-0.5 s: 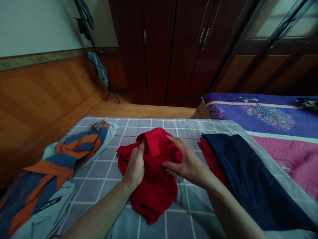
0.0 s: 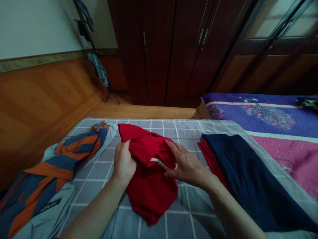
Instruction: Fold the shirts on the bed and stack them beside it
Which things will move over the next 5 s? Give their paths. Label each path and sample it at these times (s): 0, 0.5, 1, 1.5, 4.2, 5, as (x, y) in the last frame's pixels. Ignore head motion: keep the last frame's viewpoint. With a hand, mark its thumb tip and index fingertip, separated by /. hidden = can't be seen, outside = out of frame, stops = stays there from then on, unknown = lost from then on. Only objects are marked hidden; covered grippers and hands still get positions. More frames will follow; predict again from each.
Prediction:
red T-shirt with printed graphic: (151, 174) (150, 176) (152, 181) (151, 172) (145, 178) (150, 161)
left hand: (134, 136)/(135, 132) (148, 147)/(144, 127) (149, 150)/(152, 146) (154, 76)/(147, 80) (111, 169)/(117, 166) (123, 131)/(122, 124)
right hand: (167, 169)/(165, 142) (171, 149)/(171, 153) (164, 161)/(162, 156) (197, 135)/(182, 138) unknown

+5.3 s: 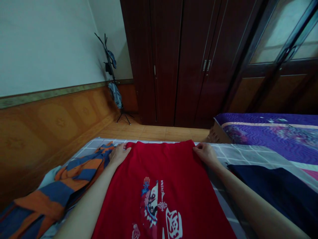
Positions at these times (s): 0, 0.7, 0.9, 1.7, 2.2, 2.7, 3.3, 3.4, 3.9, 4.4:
red T-shirt with printed graphic: (158, 199) (160, 200) (160, 199) (162, 199) (162, 199) (163, 200) (163, 200) (163, 200) (161, 206) (152, 228)
left hand: (129, 147)/(127, 145) (129, 146)/(127, 144) (127, 145)/(129, 144) (130, 149)/(131, 142) (142, 157)/(142, 147) (145, 159)/(145, 148) (106, 200)/(108, 184) (102, 206)/(103, 196) (92, 217)/(85, 222) outside/(96, 215)
right hand: (195, 148)/(195, 151) (199, 148)/(199, 151) (200, 145)/(200, 147) (201, 148)/(203, 149) (176, 161)/(177, 151) (176, 161)/(178, 149) (177, 160)/(178, 148) stops

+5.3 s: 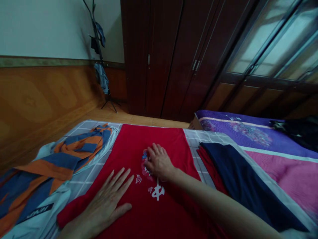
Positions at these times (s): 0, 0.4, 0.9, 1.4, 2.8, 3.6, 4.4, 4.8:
right hand: (147, 162)/(150, 148) (173, 145)/(177, 138) (169, 139)/(174, 132) (151, 177)/(153, 157) (168, 135)/(172, 130) (189, 197)/(187, 176) (231, 237)/(231, 224) (238, 225)/(238, 230)

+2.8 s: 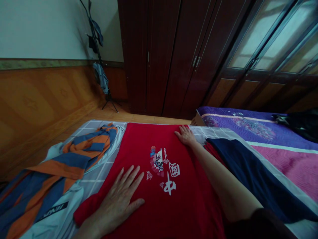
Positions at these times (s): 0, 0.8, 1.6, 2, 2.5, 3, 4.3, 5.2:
right hand: (174, 132)/(178, 127) (200, 192)/(196, 172) (245, 230)/(244, 218) (252, 217)/(252, 222) (254, 225)/(247, 222) (208, 237)/(192, 214) (201, 225)/(198, 191) (186, 223)/(178, 190)

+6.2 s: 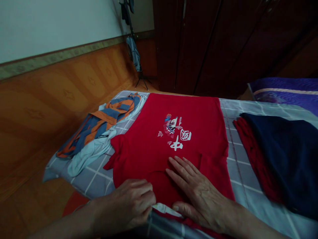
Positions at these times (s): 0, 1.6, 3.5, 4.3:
left hand: (148, 206)/(149, 210) (107, 148)/(111, 139) (100, 150)/(99, 151) (102, 145)/(101, 147)
right hand: (175, 207)/(166, 171) (173, 207)/(158, 190) unknown

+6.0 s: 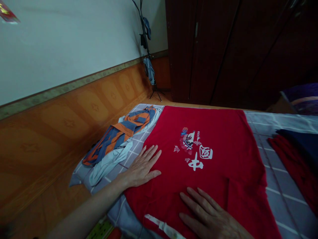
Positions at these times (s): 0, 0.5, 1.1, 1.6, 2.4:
left hand: (160, 173)/(162, 152) (156, 187)/(158, 160) (155, 177)/(159, 157) (155, 175)/(160, 156) (152, 202)/(159, 171)

